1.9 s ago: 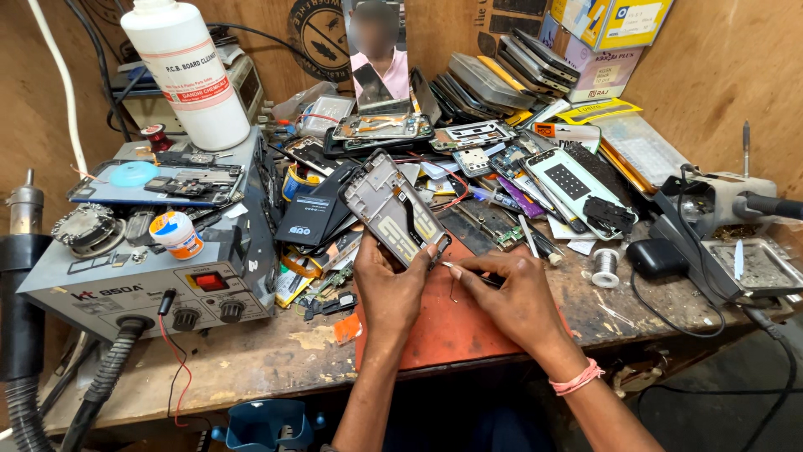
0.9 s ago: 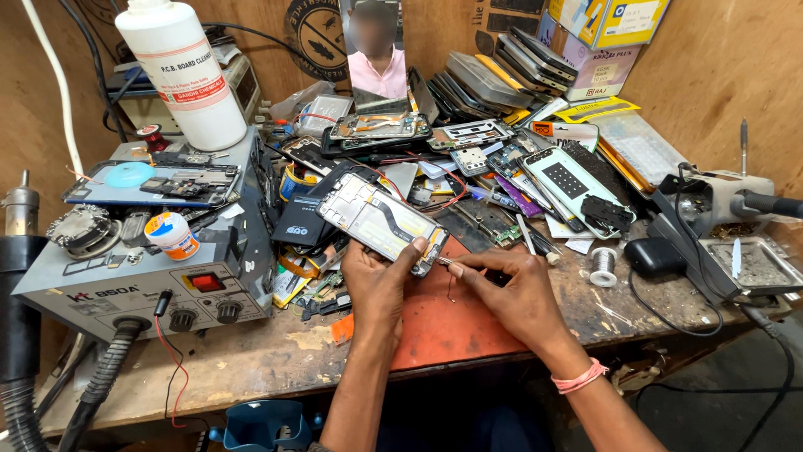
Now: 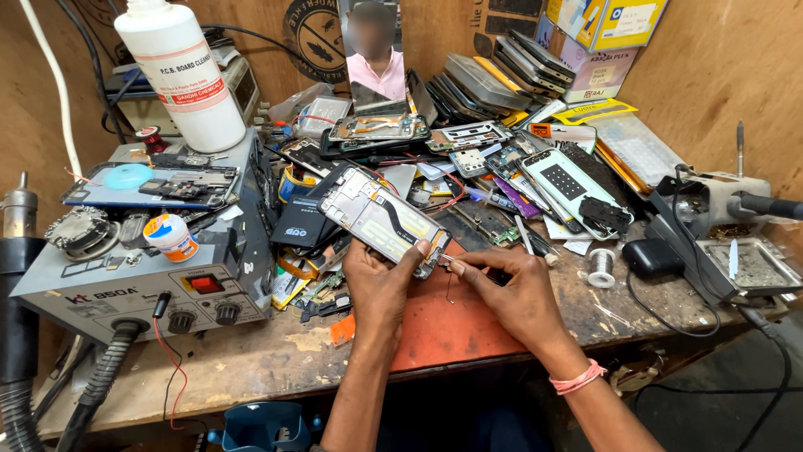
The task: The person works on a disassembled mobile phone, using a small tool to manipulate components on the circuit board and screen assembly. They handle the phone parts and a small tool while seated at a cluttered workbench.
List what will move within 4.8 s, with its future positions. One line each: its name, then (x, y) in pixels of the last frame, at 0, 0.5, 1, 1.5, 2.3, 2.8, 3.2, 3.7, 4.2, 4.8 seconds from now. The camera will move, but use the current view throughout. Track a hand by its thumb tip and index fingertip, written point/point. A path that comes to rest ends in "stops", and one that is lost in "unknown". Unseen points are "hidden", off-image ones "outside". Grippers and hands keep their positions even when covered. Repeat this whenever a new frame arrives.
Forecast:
thin metal tweezers: (453, 261) (455, 256) (454, 258) (456, 261) (448, 273) (446, 271) (446, 271) (444, 269) (446, 270) (442, 278)
right hand: (459, 268)/(456, 259) (460, 267)/(457, 256) (461, 268)/(458, 258) (461, 269)/(461, 259) (451, 282)/(448, 274) (452, 280)/(448, 269) (451, 278)/(446, 268) (449, 279)/(446, 268) (454, 276)/(447, 267) (449, 284)/(446, 277)

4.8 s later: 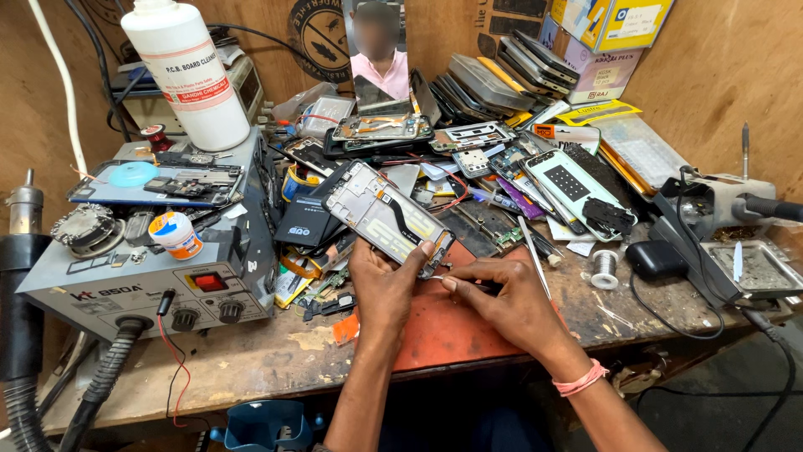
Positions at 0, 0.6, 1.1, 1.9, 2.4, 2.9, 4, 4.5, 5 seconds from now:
thin metal tweezers: (444, 279) (445, 282) (464, 252) stops
right hand: (450, 285)/(447, 277) (450, 285)/(448, 278) (469, 259)/(470, 247) (466, 265)/(462, 254) (463, 266)/(459, 254) (463, 267)/(459, 256) (462, 265)/(462, 254) (462, 269)/(461, 259) (469, 260)/(467, 251)

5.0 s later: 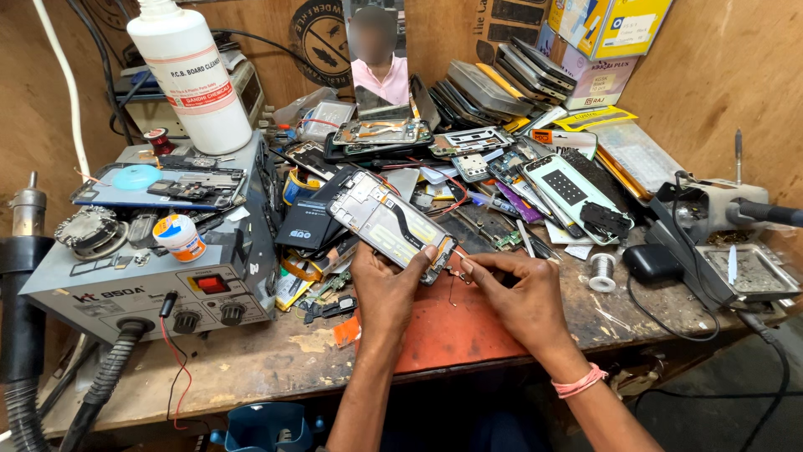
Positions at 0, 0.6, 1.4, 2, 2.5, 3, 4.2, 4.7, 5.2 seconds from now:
thin metal tweezers: (462, 257) (481, 249) (463, 255) (460, 257) (461, 258) (464, 256) (466, 252) stops
right hand: (470, 263)/(468, 254) (478, 258)/(481, 243) (466, 266)/(466, 256) (467, 267)/(460, 255) (466, 267)/(457, 258) (469, 267)/(458, 265) (473, 262)/(464, 264) (470, 263)/(461, 259) (477, 260)/(467, 259)

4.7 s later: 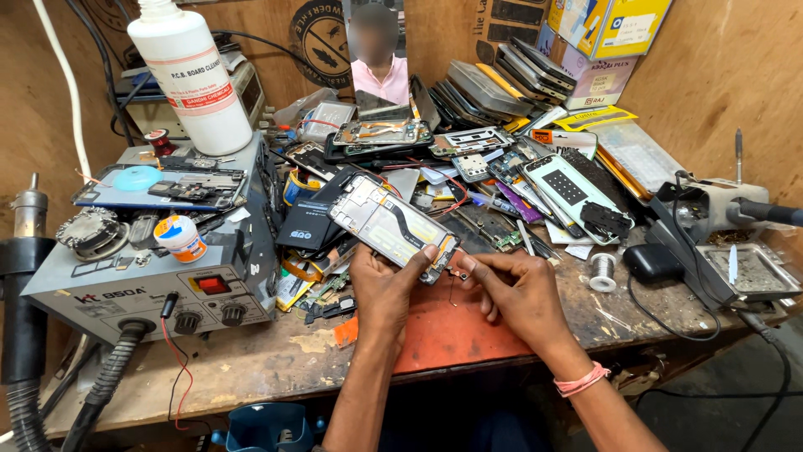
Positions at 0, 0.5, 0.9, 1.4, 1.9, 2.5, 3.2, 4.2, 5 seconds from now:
silver phone frame with black flex cable: (393, 227) (392, 228) (393, 228) (393, 228) (392, 228) (393, 227) (395, 227) (412, 229) (386, 229)
thin metal tweezers: (464, 255) (466, 252) (466, 251) (466, 252) (466, 252) (466, 253) (490, 240) hidden hidden
left hand: (433, 250)/(407, 228) (430, 249)/(406, 228) (432, 250)/(406, 228) (434, 250)/(409, 229) (433, 251)/(408, 228) (433, 250)/(410, 228) (435, 251)/(408, 224) (449, 257)/(427, 231) (428, 249)/(400, 227)
right hand: (468, 264)/(459, 260) (475, 261)/(465, 260) (475, 260)/(466, 259) (472, 261)/(464, 260) (474, 260)/(465, 261) (473, 263)/(464, 268) (488, 250)/(499, 238) (466, 263)/(476, 254) (462, 277)/(465, 269)

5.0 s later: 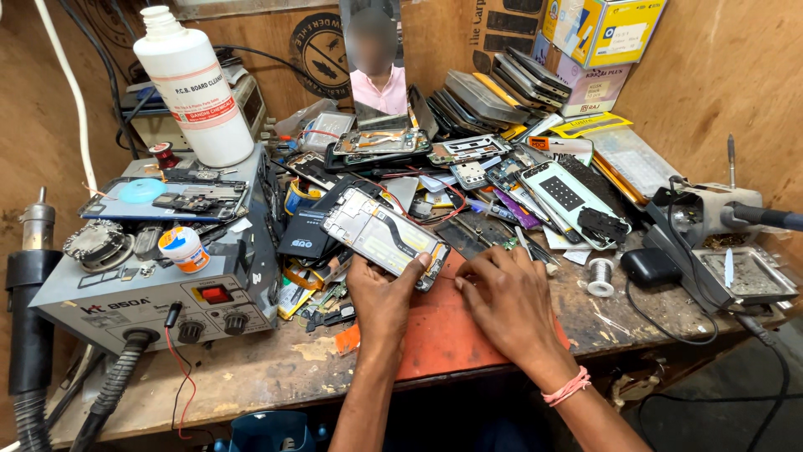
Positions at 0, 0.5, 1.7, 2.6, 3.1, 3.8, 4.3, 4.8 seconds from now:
silver phone frame with black flex cable: (385, 237) (383, 237) (405, 253) (418, 257) (384, 251) (443, 246) (453, 249) (467, 241)
green phone motherboard with copper shield: hidden hidden hidden (351, 286) (351, 286) (351, 286) (368, 279) (382, 275)
left hand: (426, 257)/(399, 235) (424, 256)/(397, 235) (404, 253)/(411, 239) (419, 263)/(422, 253) (380, 257)/(389, 241) (447, 264)/(452, 251) (381, 243)/(378, 238) (390, 284)/(360, 266)
right hand: (460, 284)/(463, 275) (470, 275)/(470, 269) (472, 275)/(471, 267) (461, 276)/(460, 275) (484, 266)/(481, 253) (442, 300)/(475, 220) (455, 296)/(483, 225) (465, 283)/(499, 219)

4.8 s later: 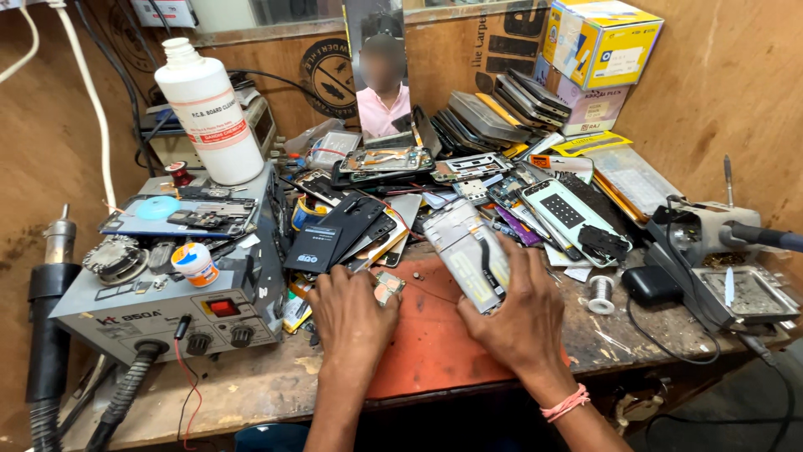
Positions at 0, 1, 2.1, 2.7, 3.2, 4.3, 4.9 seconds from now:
silver phone frame with black flex cable: (470, 256) (454, 269) (444, 276) (446, 279) (447, 283) (456, 295) (459, 293)
green phone motherboard with copper shield: (386, 288) (416, 236) (409, 243) (408, 247) (410, 252) (424, 254) (429, 254)
left hand: (395, 298)/(367, 280) (414, 227)/(410, 222) (412, 241)/(393, 231) (401, 241)/(407, 244) (406, 243)/(410, 246) (428, 251)/(419, 253) (422, 252)/(420, 245)
right hand: (468, 297)/(501, 235) (462, 313)/(479, 242) (460, 317)/(473, 266) (462, 307)/(468, 268) (465, 286)/(476, 270) (474, 298)/(474, 252) (483, 290)/(483, 249)

